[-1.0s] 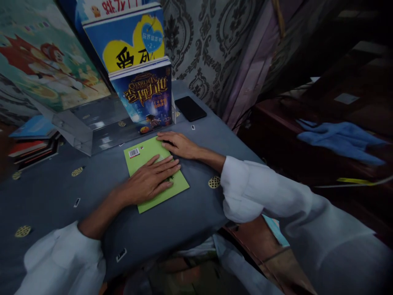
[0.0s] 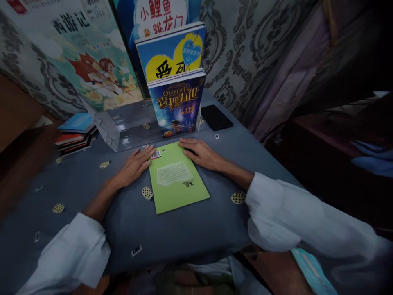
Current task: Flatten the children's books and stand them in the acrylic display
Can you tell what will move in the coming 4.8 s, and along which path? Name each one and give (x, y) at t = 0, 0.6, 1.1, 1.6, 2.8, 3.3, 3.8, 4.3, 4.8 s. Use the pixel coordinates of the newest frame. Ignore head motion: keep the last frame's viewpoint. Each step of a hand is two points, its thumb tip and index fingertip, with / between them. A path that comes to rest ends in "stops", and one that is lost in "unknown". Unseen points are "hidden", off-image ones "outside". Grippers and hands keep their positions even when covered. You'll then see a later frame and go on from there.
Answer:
green book with guitar-playing boy on cover: (176, 175) (176, 175) (176, 175) (170, 175) (176, 175) (195, 225) (188, 225) (172, 176) (172, 174)
left hand: (152, 162)/(157, 149) (163, 211)/(168, 169) (172, 218)/(183, 183) (155, 179)/(167, 164) (167, 205)/(173, 173) (182, 281)/(196, 233) (139, 223)/(153, 190) (152, 170)/(144, 153) (155, 167)/(153, 156)
right hand: (183, 151)/(175, 144) (184, 152)/(176, 145) (184, 152)/(176, 145) (172, 200)/(167, 169) (168, 157)/(166, 144) (187, 199)/(180, 172) (227, 203)/(196, 199) (193, 188)/(193, 171) (193, 191)/(188, 181)

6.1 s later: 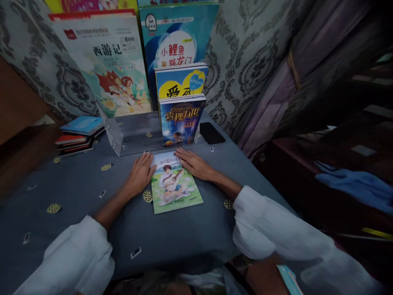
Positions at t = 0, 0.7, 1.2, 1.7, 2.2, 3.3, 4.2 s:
left hand: (154, 166)/(153, 156) (155, 165)/(155, 157) (163, 171)/(159, 157) (170, 171)/(165, 156) (181, 170)/(177, 154) (185, 169)/(187, 155) (186, 174)/(189, 159)
right hand: (179, 161)/(172, 154) (182, 161)/(173, 153) (179, 163)/(174, 154) (179, 162)/(173, 154) (179, 163)/(173, 154) (187, 173)/(178, 163) (189, 178)/(180, 167)

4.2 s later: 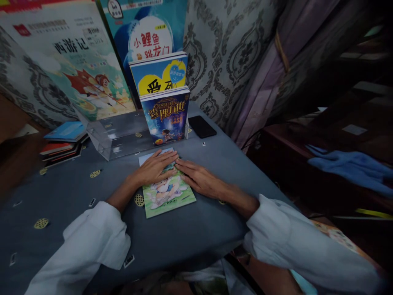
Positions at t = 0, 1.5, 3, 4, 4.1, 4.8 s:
green book with guitar-playing boy on cover: (165, 181) (164, 181) (160, 175) (161, 175) (160, 174) (157, 176)
left hand: (177, 173)/(180, 157) (184, 194)/(188, 168) (183, 195)/(189, 172) (188, 212)/(191, 191) (187, 215)/(189, 194) (159, 239)/(159, 212)
right hand: (180, 177)/(171, 166) (186, 197)/(176, 181) (188, 202)/(177, 185) (198, 213)/(186, 203) (199, 209)/(187, 202) (165, 223)/(151, 211)

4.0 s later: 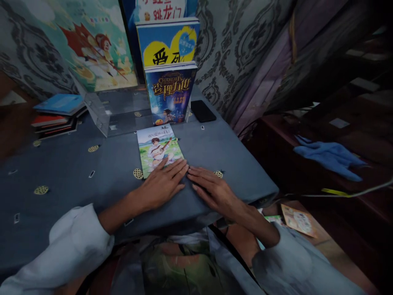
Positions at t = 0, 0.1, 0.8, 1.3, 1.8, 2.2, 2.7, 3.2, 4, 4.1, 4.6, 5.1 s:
green book with guitar-playing boy on cover: (161, 152) (160, 151) (158, 151) (157, 149) (161, 149) (161, 150) (162, 150) (158, 159) (145, 142) (145, 142) (140, 128) (154, 141)
left hand: (184, 185)/(188, 168) (183, 187)/(186, 170) (157, 205)/(157, 184) (155, 196)/(156, 182) (152, 188)/(156, 180) (149, 163)/(149, 154) (144, 140)/(143, 134) (140, 138)/(142, 136) (119, 124)/(128, 123) (118, 124)/(128, 123) unknown
right hand: (193, 186)/(183, 177) (195, 182)/(184, 176) (164, 191)/(151, 182) (141, 168)/(134, 160) (150, 142)/(144, 135) (164, 145)/(161, 134) (168, 144)/(163, 136) (171, 140)/(170, 131) (170, 131)/(167, 132) (169, 133)/(166, 131) (171, 134)/(165, 125) (169, 136)/(165, 141)

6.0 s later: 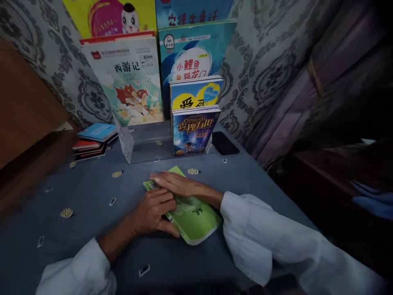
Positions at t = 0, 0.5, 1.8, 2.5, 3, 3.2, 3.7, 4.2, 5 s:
green book with guitar-playing boy on cover: (182, 205) (181, 203) (150, 178) (129, 107) (132, 108) (134, 114) (136, 118) (136, 119) (135, 122)
left hand: (183, 239)/(172, 213) (181, 239)/(173, 212) (129, 185)/(136, 180) (112, 125)/(110, 111) (118, 120)/(118, 108) (116, 114)/(116, 111) (114, 110)/(113, 109) (111, 108)/(114, 110) (108, 113)/(111, 114)
right hand: (154, 181)/(147, 182) (187, 203)/(177, 189) (167, 186)/(164, 186) (151, 118)/(146, 114) (152, 113)/(152, 110) (152, 113)/(153, 117) (151, 118)/(150, 110) (152, 122)/(152, 113) (152, 128)/(149, 117)

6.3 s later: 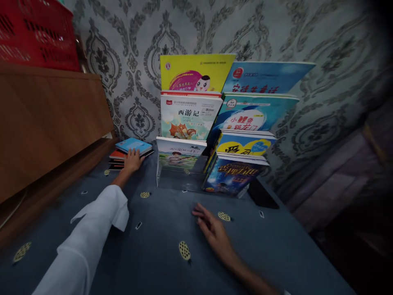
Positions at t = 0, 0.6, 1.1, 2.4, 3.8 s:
thin light blue book: (133, 146) (128, 149) (126, 150) (123, 191) (135, 226)
left hand: (143, 157)/(139, 151) (129, 161)/(125, 157) (124, 163)/(126, 154) (118, 198)/(121, 188) (139, 204)/(138, 191)
right hand: (198, 218)/(195, 203) (199, 219)/(193, 210) (199, 219)/(192, 212) (198, 221)/(190, 214) (200, 225)/(190, 220)

